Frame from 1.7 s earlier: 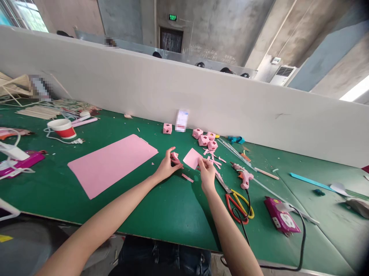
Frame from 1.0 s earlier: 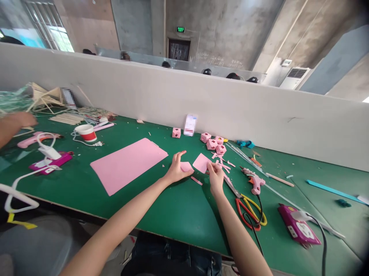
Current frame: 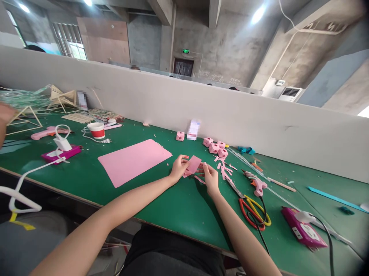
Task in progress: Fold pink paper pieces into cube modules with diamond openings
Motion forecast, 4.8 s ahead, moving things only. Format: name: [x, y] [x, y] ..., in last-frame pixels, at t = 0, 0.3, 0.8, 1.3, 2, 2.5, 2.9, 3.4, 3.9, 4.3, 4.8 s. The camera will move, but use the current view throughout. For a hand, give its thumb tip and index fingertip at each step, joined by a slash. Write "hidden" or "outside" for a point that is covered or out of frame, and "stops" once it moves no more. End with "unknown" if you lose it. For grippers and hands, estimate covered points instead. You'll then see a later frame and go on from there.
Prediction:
left hand: [191, 159]/[190, 157] [193, 163]/[190, 158] [195, 163]/[190, 157] [198, 165]/[192, 157] [195, 163]/[191, 155] stops
right hand: [203, 161]/[197, 164] [201, 161]/[198, 166] [195, 165]/[194, 165] [198, 163]/[197, 165] [199, 162]/[198, 166] [201, 161]/[200, 164] [202, 161]/[200, 163] [203, 160]/[201, 163] [204, 160]/[202, 162] [204, 160]/[203, 163] [203, 161]/[203, 159]

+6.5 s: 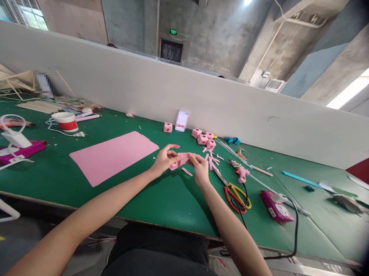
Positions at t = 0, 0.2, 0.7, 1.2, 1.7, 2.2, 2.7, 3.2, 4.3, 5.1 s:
left hand: [184, 157]/[178, 149] [183, 156]/[178, 149] [182, 155]/[179, 149] [182, 160]/[185, 159] [181, 158]/[184, 157] [180, 158]/[184, 159] [178, 151]/[178, 154] [178, 155]/[180, 153] [182, 162]/[185, 156] [169, 153]/[171, 146]
right hand: [189, 153]/[187, 157] [189, 153]/[187, 156] [187, 154]/[185, 160] [181, 162]/[178, 162] [183, 159]/[182, 160] [184, 159]/[182, 159] [192, 156]/[189, 157] [185, 158]/[186, 152] [183, 160]/[181, 161] [193, 156]/[191, 158]

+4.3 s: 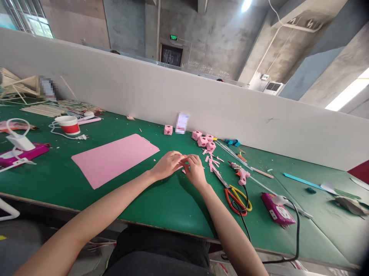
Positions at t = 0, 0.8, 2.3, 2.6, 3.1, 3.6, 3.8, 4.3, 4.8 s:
left hand: [182, 164]/[185, 158] [169, 155]/[171, 148] [154, 141]/[156, 136] [174, 154]/[175, 149] [178, 159]/[183, 156] [176, 158]/[180, 154] [181, 162]/[184, 156] [177, 160]/[182, 157] [180, 163]/[184, 159]
right hand: [183, 162]/[181, 163] [193, 158]/[191, 160] [191, 159]/[189, 160] [187, 161]/[186, 163] [186, 162]/[184, 163] [188, 160]/[187, 158] [182, 163]/[181, 165] [191, 159]/[190, 160] [181, 164]/[182, 167]

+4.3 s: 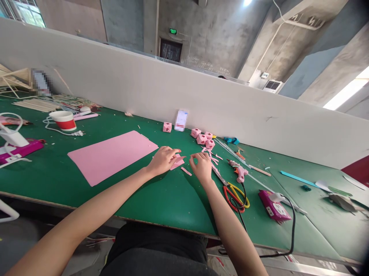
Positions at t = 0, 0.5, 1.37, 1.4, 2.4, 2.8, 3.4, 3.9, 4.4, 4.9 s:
left hand: [176, 157]/[181, 154] [180, 161]/[183, 157] [180, 160]/[182, 156] [180, 160]/[182, 156] [171, 154]/[175, 149] [166, 146]/[167, 143] [168, 149]/[170, 144] [178, 153]/[176, 147] [177, 150]/[173, 145] [180, 152]/[175, 144]
right hand: [191, 157]/[189, 158] [181, 161]/[181, 164] [181, 161]/[180, 163] [181, 161]/[180, 163] [184, 161]/[185, 165] [189, 158]/[188, 162] [187, 161]/[188, 165] [185, 157]/[184, 157] [180, 160]/[180, 156] [182, 158]/[182, 155]

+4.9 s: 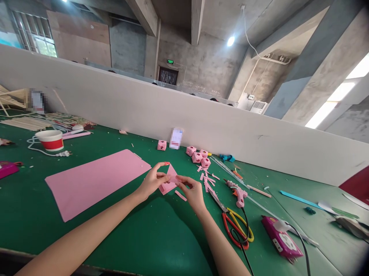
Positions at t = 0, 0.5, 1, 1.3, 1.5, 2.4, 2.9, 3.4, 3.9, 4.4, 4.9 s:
right hand: [176, 182]/[175, 177] [179, 178]/[178, 178] [177, 179]/[177, 179] [177, 179]/[177, 180] [177, 179]/[177, 179] [179, 178]/[177, 180] [182, 176]/[177, 180] [178, 179]/[178, 183] [178, 179]/[178, 183] stops

